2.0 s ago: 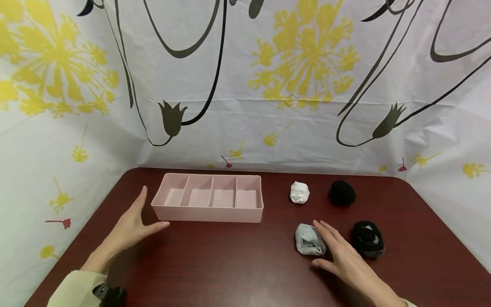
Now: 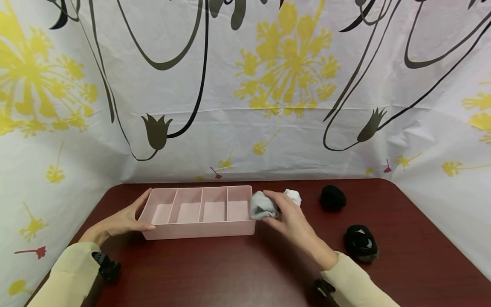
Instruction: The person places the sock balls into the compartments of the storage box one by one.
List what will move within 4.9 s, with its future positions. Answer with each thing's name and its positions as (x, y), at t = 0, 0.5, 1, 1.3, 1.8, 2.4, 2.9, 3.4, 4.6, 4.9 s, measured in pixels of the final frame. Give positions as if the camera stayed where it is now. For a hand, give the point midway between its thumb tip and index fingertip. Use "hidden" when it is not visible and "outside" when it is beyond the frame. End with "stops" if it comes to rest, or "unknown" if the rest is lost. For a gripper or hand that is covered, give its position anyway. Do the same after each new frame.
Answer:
light gray sock ball: (264, 206) (242, 201) (238, 206) (236, 208) (245, 205) stops
black and gray patterned sock ball: (361, 243) (361, 243) (361, 243) (361, 243) (361, 243) (361, 243) (361, 243) (361, 243) (330, 221) (302, 208)
right hand: (268, 206) (245, 200) (244, 205) (245, 207) (242, 204) (313, 208) (361, 230) (365, 239) (333, 222) (306, 210)

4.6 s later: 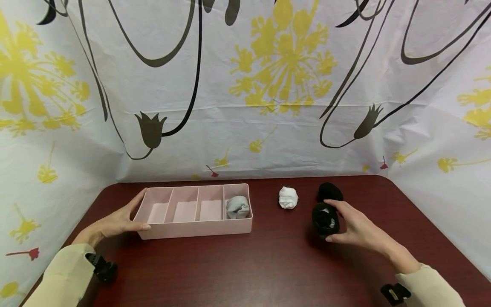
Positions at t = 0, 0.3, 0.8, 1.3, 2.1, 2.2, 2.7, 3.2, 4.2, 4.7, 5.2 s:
black and gray patterned sock ball: (325, 219) (298, 207) (242, 196) (219, 196) (210, 204) stops
right hand: (329, 220) (302, 208) (247, 198) (223, 196) (214, 204) (215, 206) (215, 209) (216, 210) (292, 191) (293, 195) (291, 196)

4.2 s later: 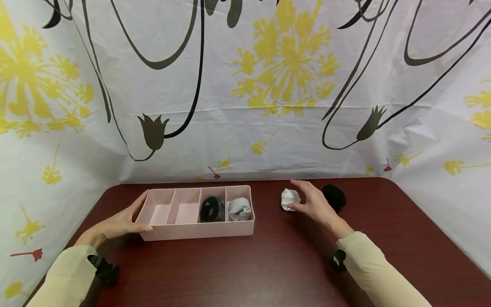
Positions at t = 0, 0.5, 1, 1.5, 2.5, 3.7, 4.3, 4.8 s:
white sock ball: (290, 200) (289, 199) (290, 199) (279, 190) (197, 191) (182, 209) (182, 212) (186, 213)
right hand: (294, 193) (295, 197) (293, 197) (283, 190) (202, 192) (186, 208) (188, 212) (207, 199)

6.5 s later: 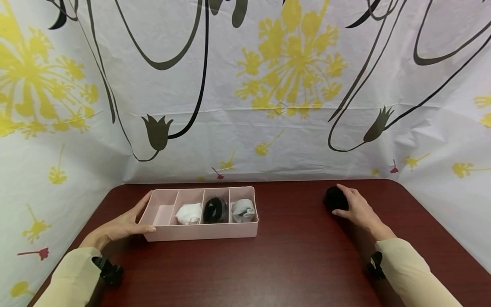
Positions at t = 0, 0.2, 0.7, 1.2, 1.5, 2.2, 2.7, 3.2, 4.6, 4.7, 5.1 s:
solid black sock ball: (336, 199) (336, 199) (335, 199) (334, 199) (334, 199) (327, 194) (297, 184) (254, 181) (166, 196) (165, 198) (160, 202)
right hand: (340, 198) (340, 198) (339, 197) (338, 197) (338, 197) (331, 192) (301, 184) (258, 181) (171, 196) (170, 197) (165, 201)

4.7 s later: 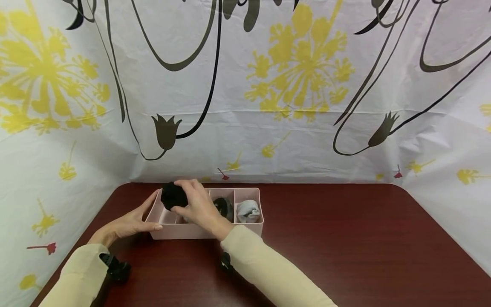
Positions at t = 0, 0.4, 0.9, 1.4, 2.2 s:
solid black sock ball: (174, 196) (169, 200) (164, 204) (161, 208) (161, 215)
right hand: (178, 196) (172, 199) (168, 202) (167, 206) (166, 216)

